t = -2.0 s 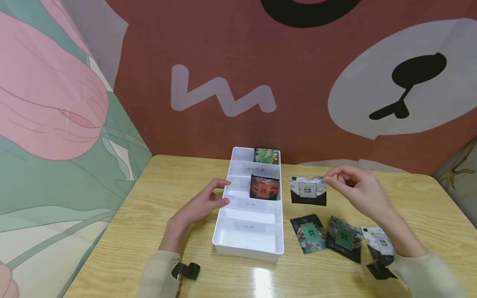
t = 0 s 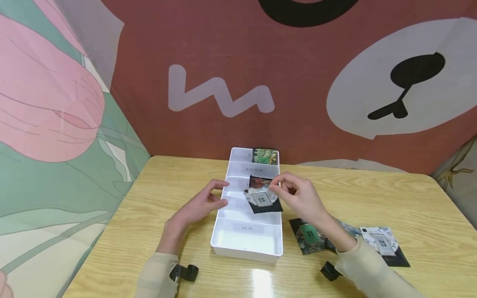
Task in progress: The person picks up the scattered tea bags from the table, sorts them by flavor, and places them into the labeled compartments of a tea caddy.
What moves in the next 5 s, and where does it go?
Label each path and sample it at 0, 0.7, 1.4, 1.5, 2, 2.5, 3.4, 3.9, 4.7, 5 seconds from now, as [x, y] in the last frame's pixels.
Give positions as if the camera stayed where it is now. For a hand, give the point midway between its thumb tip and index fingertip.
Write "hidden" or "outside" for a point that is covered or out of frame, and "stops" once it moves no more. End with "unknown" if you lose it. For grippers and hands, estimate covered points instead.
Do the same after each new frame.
white and black tea bag: [262, 199] [262, 204] [264, 204] [264, 204] [254, 214] stops
right hand: [272, 187] [276, 196] [287, 201] [287, 201] [293, 200] [306, 202] [344, 205] [362, 212] [383, 229] [387, 233]

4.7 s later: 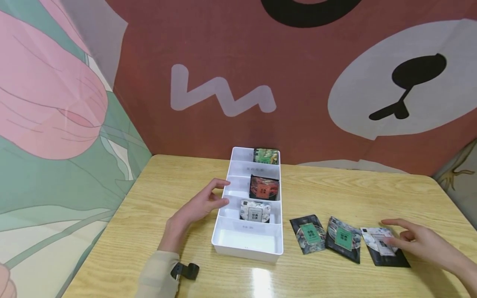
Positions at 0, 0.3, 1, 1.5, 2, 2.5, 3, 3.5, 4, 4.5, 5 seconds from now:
white and black tea bag: [385, 246] [384, 246] [385, 248] [384, 242] [379, 236] [372, 228] [349, 217] [327, 210] [309, 203] [290, 200] [270, 199]
right hand: [384, 229] [388, 233] [395, 236] [399, 229] [397, 227] [392, 220] [371, 210] [348, 203] [330, 197] [310, 193] [287, 191]

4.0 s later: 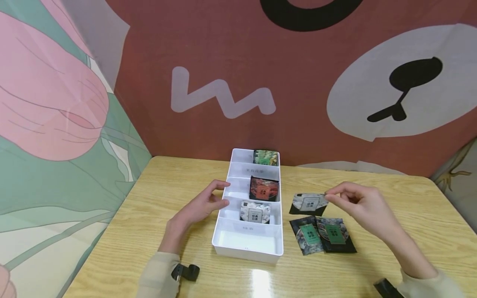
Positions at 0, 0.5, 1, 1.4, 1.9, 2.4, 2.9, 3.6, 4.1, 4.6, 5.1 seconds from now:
white and black tea bag: [309, 204] [291, 201] [271, 200] [260, 202] [261, 214] stops
right hand: [329, 198] [310, 194] [287, 192] [276, 195] [275, 198] [285, 198] [296, 202] [314, 208] [327, 214] [336, 219] [339, 221]

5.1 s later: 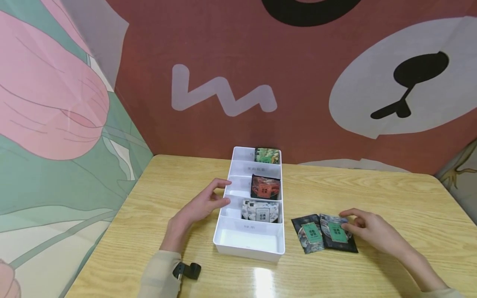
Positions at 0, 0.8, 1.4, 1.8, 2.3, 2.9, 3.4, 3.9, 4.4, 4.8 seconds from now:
green and black tea bag: [338, 233] [338, 233] [338, 233] [337, 236] [332, 231] [325, 218] [314, 212] [295, 208] [271, 215] [266, 218]
right hand: [341, 220] [346, 227] [347, 229] [346, 227] [348, 223] [344, 214] [334, 208] [316, 204] [287, 206] [281, 211]

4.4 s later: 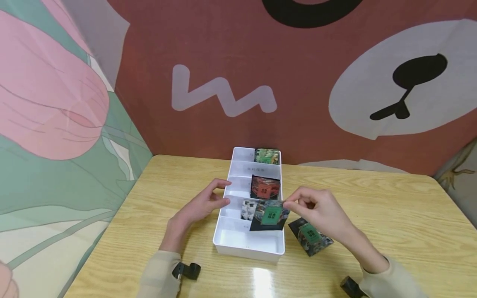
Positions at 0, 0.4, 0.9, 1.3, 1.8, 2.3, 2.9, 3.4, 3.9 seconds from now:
green and black tea bag: [271, 215] [266, 218] [262, 237] stops
right hand: [287, 206] [281, 212] [279, 214] [284, 211] [294, 210] [300, 212] [306, 214] [308, 215] [309, 218]

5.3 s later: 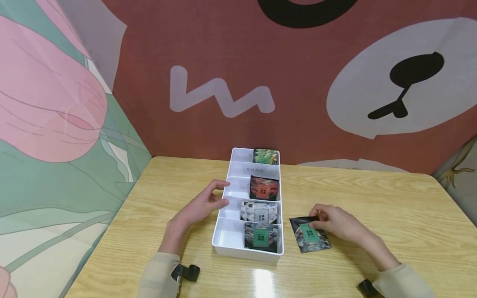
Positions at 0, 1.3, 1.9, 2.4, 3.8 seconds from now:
green and black tea bag: [310, 233] [308, 223] [307, 215] [301, 212] [271, 217]
right hand: [311, 223] [319, 215] [323, 207] [318, 204] [287, 209]

